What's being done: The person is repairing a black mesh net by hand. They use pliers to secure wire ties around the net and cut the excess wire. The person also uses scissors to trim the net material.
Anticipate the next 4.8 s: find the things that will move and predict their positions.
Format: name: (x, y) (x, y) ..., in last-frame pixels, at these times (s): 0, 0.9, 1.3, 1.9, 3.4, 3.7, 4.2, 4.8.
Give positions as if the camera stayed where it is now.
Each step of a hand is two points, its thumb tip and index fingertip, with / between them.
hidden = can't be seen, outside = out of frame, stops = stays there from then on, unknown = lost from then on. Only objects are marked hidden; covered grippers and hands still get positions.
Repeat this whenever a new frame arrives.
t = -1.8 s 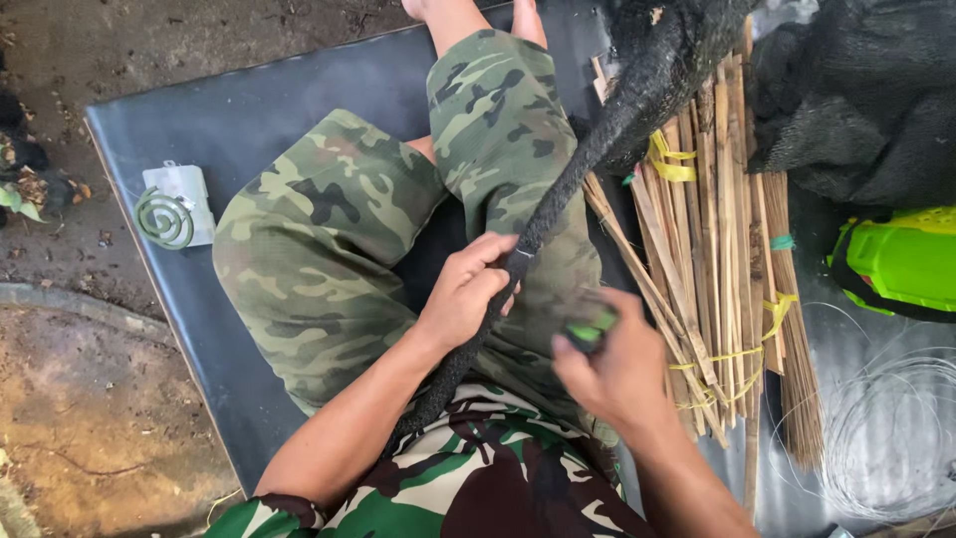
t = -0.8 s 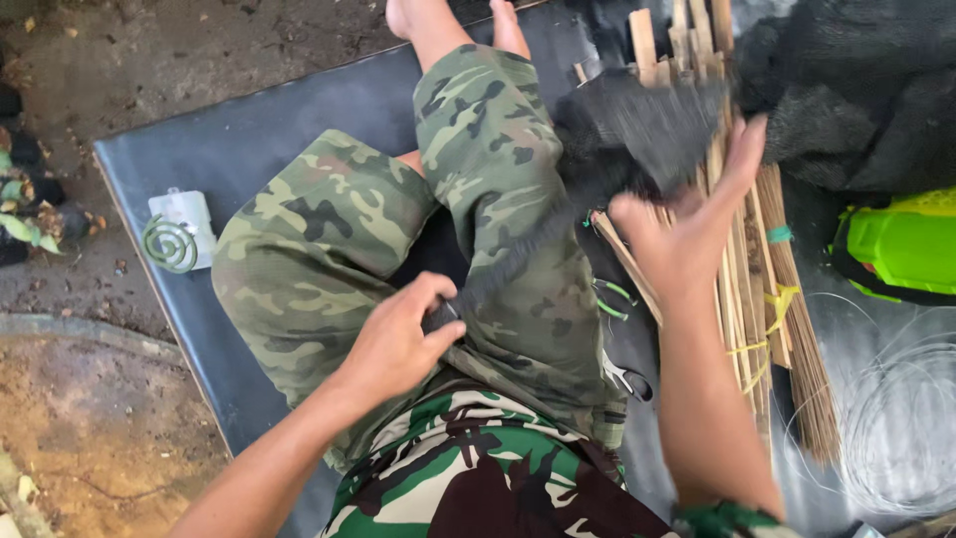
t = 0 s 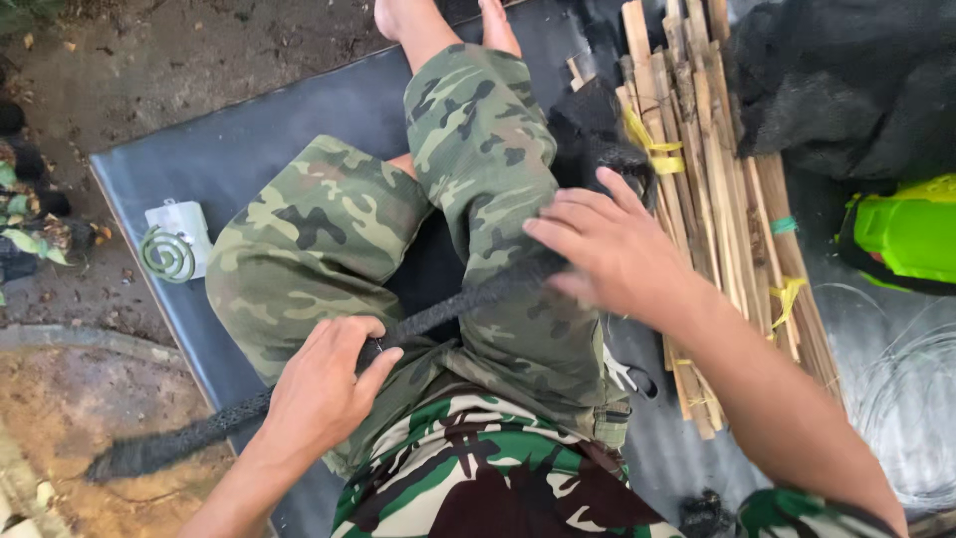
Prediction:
rolled black mesh net: (411, 327) (556, 254) (539, 255) (552, 227) (456, 279) (464, 305) (463, 321) (463, 331)
black-handled scissors: (623, 372) (623, 372) (623, 372) (623, 372) (631, 397) (647, 365) (646, 323) (630, 289)
left hand: (393, 357)/(373, 327) (576, 266)/(577, 254) (548, 261)/(553, 246) (560, 228)/(538, 236) (545, 187)/(530, 204) (574, 204)/(558, 219) (570, 212)/(564, 223) (577, 237)/(573, 241)
right hand: (576, 276)/(556, 221) (637, 196)/(650, 187) (567, 274)/(550, 227) (691, 191)/(719, 169) (636, 433)/(627, 398) (666, 429)/(619, 360) (704, 390)/(616, 333) (665, 352)/(598, 291)

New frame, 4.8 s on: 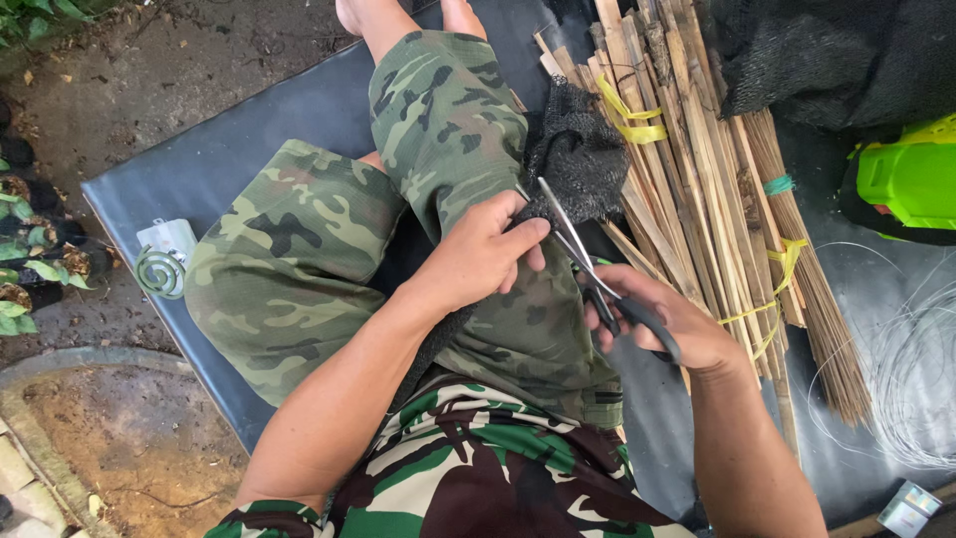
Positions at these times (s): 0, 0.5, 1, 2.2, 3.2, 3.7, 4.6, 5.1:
rolled black mesh net: (439, 335) (450, 330) (451, 338) (421, 332) (355, 171) (303, 241) (417, 267) (418, 282)
black-handled scissors: (593, 279) (603, 281) (603, 296) hidden (508, 414) stops
black mesh scrap: (580, 154) (584, 160) (585, 171) (741, 118) stops
left hand: (545, 227)/(545, 232) (566, 243)/(571, 247) (574, 269)/(573, 274) (489, 213)/(498, 212) outside (309, 92)/(344, 102) (430, 297)/(431, 299) (436, 311)/(437, 302)
right hand: (643, 340)/(581, 279) (619, 338)/(596, 277) (610, 351)/(592, 297) (762, 213)/(816, 193) (382, 295)/(373, 276) (403, 250)/(383, 237) (470, 146)/(436, 137) (467, 192)/(432, 146)

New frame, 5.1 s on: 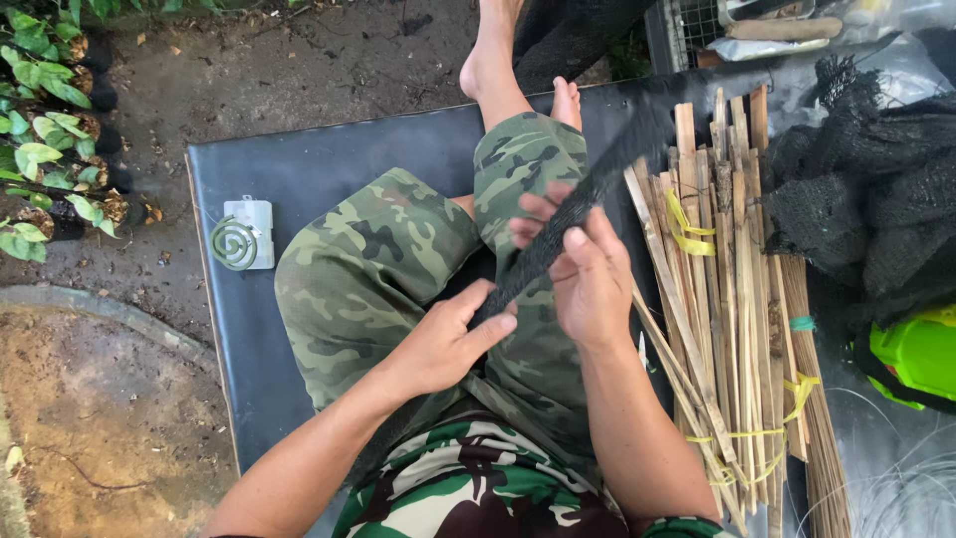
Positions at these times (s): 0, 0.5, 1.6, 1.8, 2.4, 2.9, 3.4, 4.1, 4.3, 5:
rolled black mesh net: (505, 291) (522, 285) (521, 294) (504, 318) (471, 266) (439, 245) (479, 283) (487, 285) (488, 289) (479, 278)
left hand: (513, 320)/(506, 316) (511, 305)/(516, 311) (546, 305)/(523, 324) (533, 284)/(536, 310) (561, 23)/(559, 104) outside (318, 113)/(377, 162) (372, 137)/(401, 147) (360, 138)/(395, 154) (342, 83)/(379, 92)
right hand: (578, 227)/(553, 186) (569, 228)/(553, 213) (625, 194)/(607, 202) (612, 195)/(601, 219) (482, 352)/(408, 348) (488, 307)/(462, 320) (486, 327)/(494, 339) (500, 318)/(521, 311) (494, 317)/(522, 314) (474, 298)/(504, 295)

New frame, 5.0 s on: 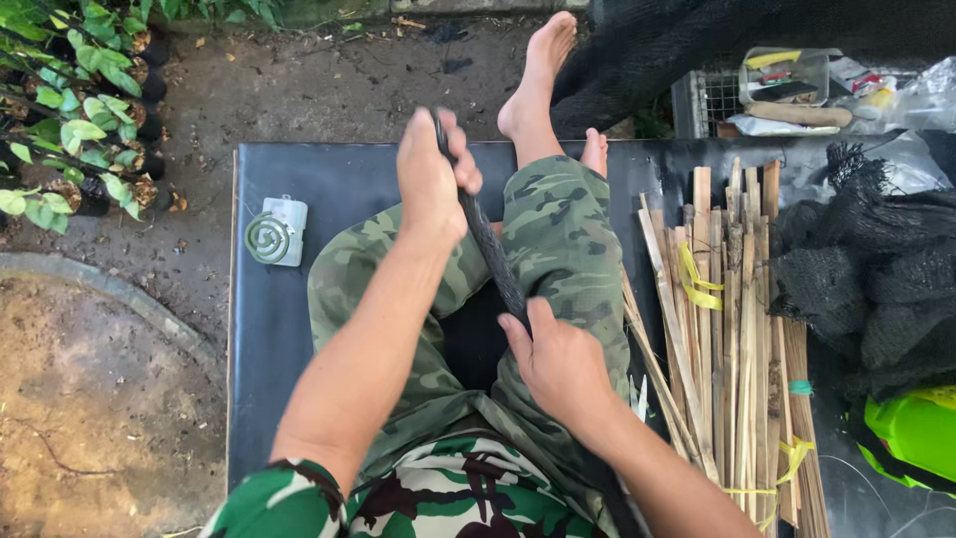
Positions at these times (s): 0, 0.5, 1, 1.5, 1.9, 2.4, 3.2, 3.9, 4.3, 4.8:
rolled black mesh net: (512, 299) (529, 321) (544, 341) (558, 359) (534, 363) (529, 364) (556, 374) (554, 372) (550, 365) (550, 365)
left hand: (415, 106)/(446, 118) (609, 24)/(633, 84) (535, 307)/(543, 264) (526, 363)/(530, 370) (527, 375)/(528, 372) (526, 368)/(528, 366) (549, 378)/(552, 372) (549, 376)/(553, 345) (545, 369)/(554, 361) (545, 367)/(550, 347)
right hand: (505, 318)/(532, 320) (632, 236)/(628, 195) (541, 333)/(532, 322) (550, 355)/(543, 342) (560, 366)/(554, 352) (615, 421)/(622, 424) (648, 439)/(642, 431) (587, 412)/(579, 416) (574, 395)/(565, 377) (562, 379)/(557, 370)

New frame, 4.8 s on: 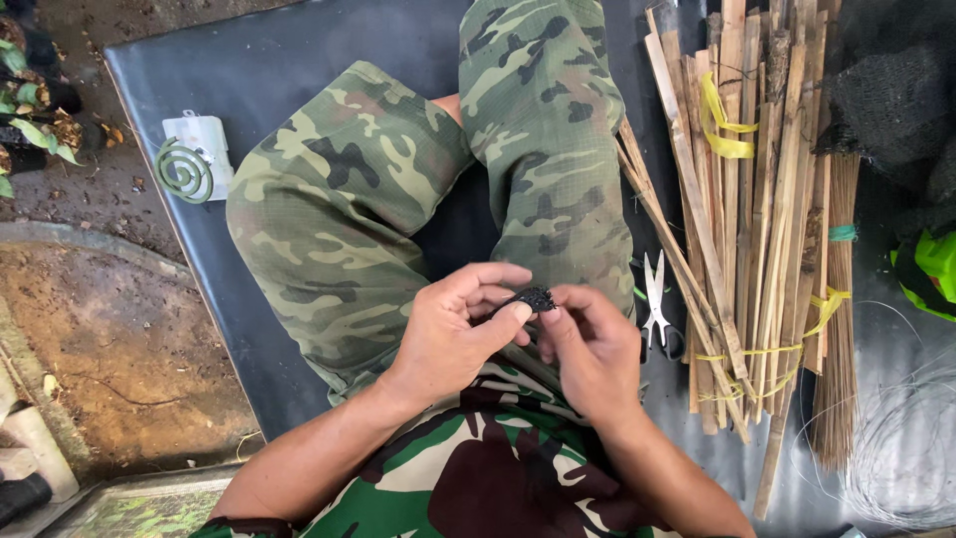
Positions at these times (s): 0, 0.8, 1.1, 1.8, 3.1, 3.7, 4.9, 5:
rolled black mesh net: (530, 300) (523, 286) (512, 284) (522, 266) (508, 260) (503, 256) (512, 259) (512, 257)
short thin wire piece: (535, 311) (534, 297) (512, 282) (522, 255) (522, 272) (518, 274) hidden hidden
left hand: (520, 310)/(527, 281) (522, 298)/(518, 283) (519, 289)/(511, 269) (510, 279)/(517, 261) (506, 274)/(511, 259) stops
right hand: (548, 312)/(542, 299) (540, 296)/(555, 271) (508, 305)/(549, 284) (530, 285)/(536, 282) (526, 281)/(523, 281) (534, 287)/(532, 286) (523, 275)/(536, 272) (520, 273)/(535, 273)

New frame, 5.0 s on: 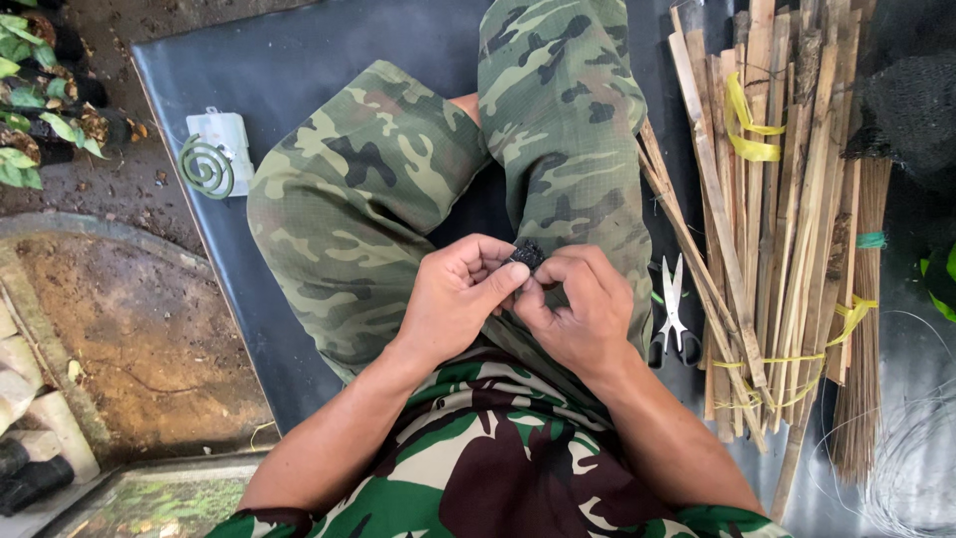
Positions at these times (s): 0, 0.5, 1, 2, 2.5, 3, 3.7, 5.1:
rolled black mesh net: (523, 257) (528, 259) (525, 252) (430, 327) (424, 346) (403, 366) (509, 212) (611, 261)
green and black pliers: (656, 291) (656, 291) (656, 291) (656, 291) (647, 271) (710, 277) (524, 319) (609, 335)
short thin wire piece: hidden (534, 279) (534, 275) (519, 257) (538, 260) (541, 264) (563, 239) hidden
left hand: (519, 269)/(520, 262) (522, 269)/(523, 265) (520, 267)/(524, 260) (481, 230)/(483, 234) (496, 235)/(497, 234) (498, 235)/(504, 234) (516, 219)/(507, 208) (615, 268)/(600, 249)
right hand: (531, 273)/(546, 273) (534, 275)/(549, 274) (544, 290)/(550, 274) (702, 297)/(701, 299) (639, 297)/(636, 287) (685, 295)/(694, 293) (526, 351)/(520, 335) (585, 342)/(563, 327)

